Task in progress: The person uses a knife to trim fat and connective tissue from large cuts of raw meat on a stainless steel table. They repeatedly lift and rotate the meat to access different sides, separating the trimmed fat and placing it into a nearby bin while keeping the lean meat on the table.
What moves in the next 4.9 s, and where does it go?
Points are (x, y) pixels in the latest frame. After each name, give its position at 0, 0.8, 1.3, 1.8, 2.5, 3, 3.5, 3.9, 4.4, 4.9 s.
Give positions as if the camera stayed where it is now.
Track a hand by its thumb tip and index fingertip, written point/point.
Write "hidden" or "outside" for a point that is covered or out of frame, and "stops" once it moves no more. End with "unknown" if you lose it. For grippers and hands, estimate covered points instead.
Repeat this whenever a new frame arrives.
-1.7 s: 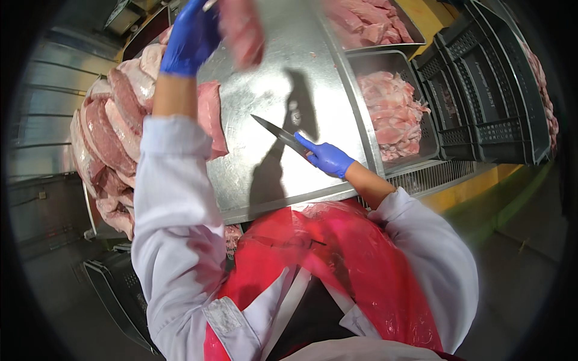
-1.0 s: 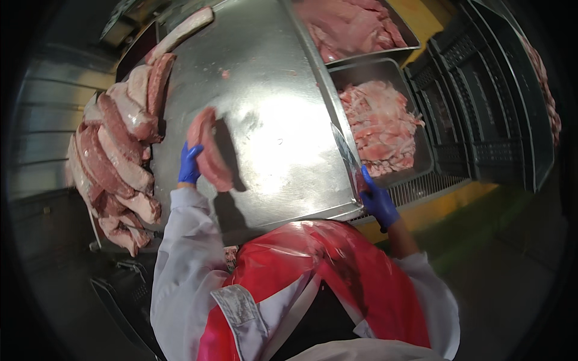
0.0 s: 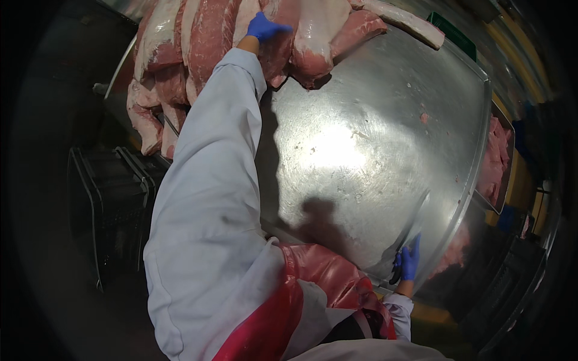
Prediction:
black-handled knife: (408, 236) (412, 237) (422, 235) (377, 189) (393, 151) (391, 165) (385, 180) (367, 194) (322, 266) (398, 277)
long whole pork loin: (210, 38) (217, 52) (315, 150) (339, 179) (358, 171) (359, 175) (351, 186) (341, 201) (332, 201) (351, 196)
left hand: (291, 28)/(269, 13) (225, 39)/(223, 33) (277, 186)/(252, 173) (337, 122)/(297, 112) (386, 135)/(387, 107) (389, 139)/(391, 114) (362, 171)/(373, 152) (361, 177)/(370, 159) (363, 175)/(365, 148) (348, 178)/(353, 172)
right hand: (404, 249)/(420, 234) (406, 247)/(423, 234) (408, 247)/(419, 239) (372, 200)/(373, 193) (401, 133)/(415, 126) (390, 162)/(400, 146) (385, 175)/(398, 160) (362, 193)/(371, 178) (320, 282)/(333, 260) (386, 293)/(406, 277)

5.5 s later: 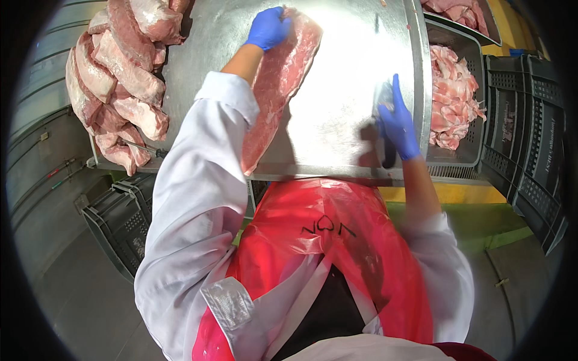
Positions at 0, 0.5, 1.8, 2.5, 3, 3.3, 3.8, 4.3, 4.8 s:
black-handled knife: (383, 95) (301, 87) (266, 158) (228, 195) (328, 14) (321, 120) (332, 59) (293, 60) (291, 99)
long whole pork loin: (280, 83) (267, 95) (249, 116) (226, 130) (265, 89) (264, 97) (283, 89) (281, 95) (250, 99)
strip of meat trimming: hidden hidden (225, 143) (150, 198) (200, 203) hidden hidden hidden hidden
left hand: (293, 19)/(284, 13) (273, 5)/(269, 11) (224, 123)/(225, 112) (130, 205)/(122, 196) (193, 175)/(182, 163) (237, 145)/(233, 139) (285, 12)/(281, 14) (281, 8)/(278, 9) (160, 122)/(164, 122)
right hand: (381, 105)/(397, 76) (300, 89)/(291, 65) (262, 152)/(249, 127) (234, 199)/(213, 180) (321, 27)/(322, 15) (323, 133)/(323, 96) (327, 66)/(345, 38) (285, 60)/(294, 32) (296, 115)/(296, 84)

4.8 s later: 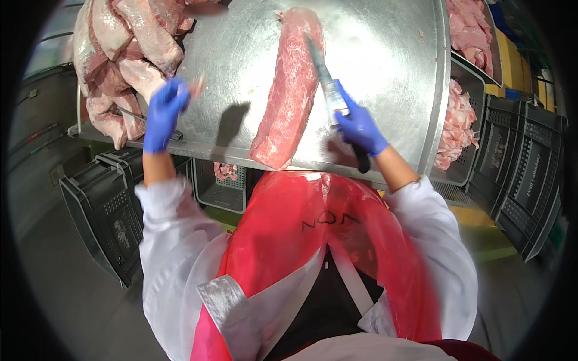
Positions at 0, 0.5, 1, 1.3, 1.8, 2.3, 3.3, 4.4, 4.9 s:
black-handled knife: (332, 97) (333, 59) (340, 54) (340, 105) (327, 107) (326, 65) (324, 146) (321, 138) (343, 120)
long whole pork loin: (291, 88) (298, 91) (310, 84) (307, 85) (305, 89) (299, 83) (305, 81) (289, 82) (272, 49)
left hand: (188, 89)/(190, 91) (297, 70)/(295, 48) (322, 38)/(322, 21) (320, 36)/(318, 17) (322, 34)/(319, 16) (303, 28)/(299, 11) (305, 41)/(300, 24) (285, 52)/(283, 38) (275, 47)/(272, 32)
right hand: (336, 114)/(338, 84) (332, 61)/(338, 37) (334, 44)/(344, 29) (334, 109)/(349, 85) (324, 112)/(337, 89) (323, 47)/(338, 31) (327, 169)/(332, 138) (317, 147)/(332, 122) (341, 133)/(357, 109)

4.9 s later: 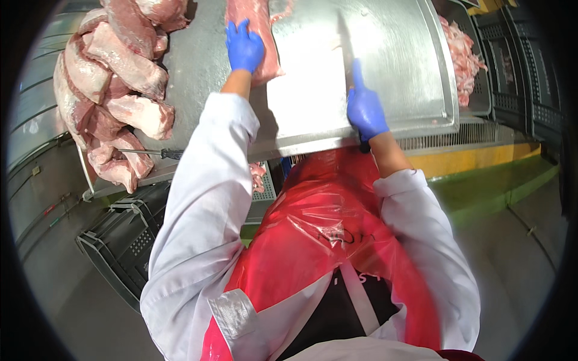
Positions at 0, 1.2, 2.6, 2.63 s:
black-handled knife: (351, 77) (472, 124) (445, 90) (444, 88)
long whole pork loin: (252, 32) (247, 17) (303, 73) (303, 75)
left hand: (254, 32)/(246, 20) (400, 56)/(394, 39) (318, 61)/(284, 36) (326, 66)/(293, 38)
right hand: (354, 91)/(361, 60) (463, 146)/(477, 130) (445, 111)/(455, 88) (445, 111)/(456, 89)

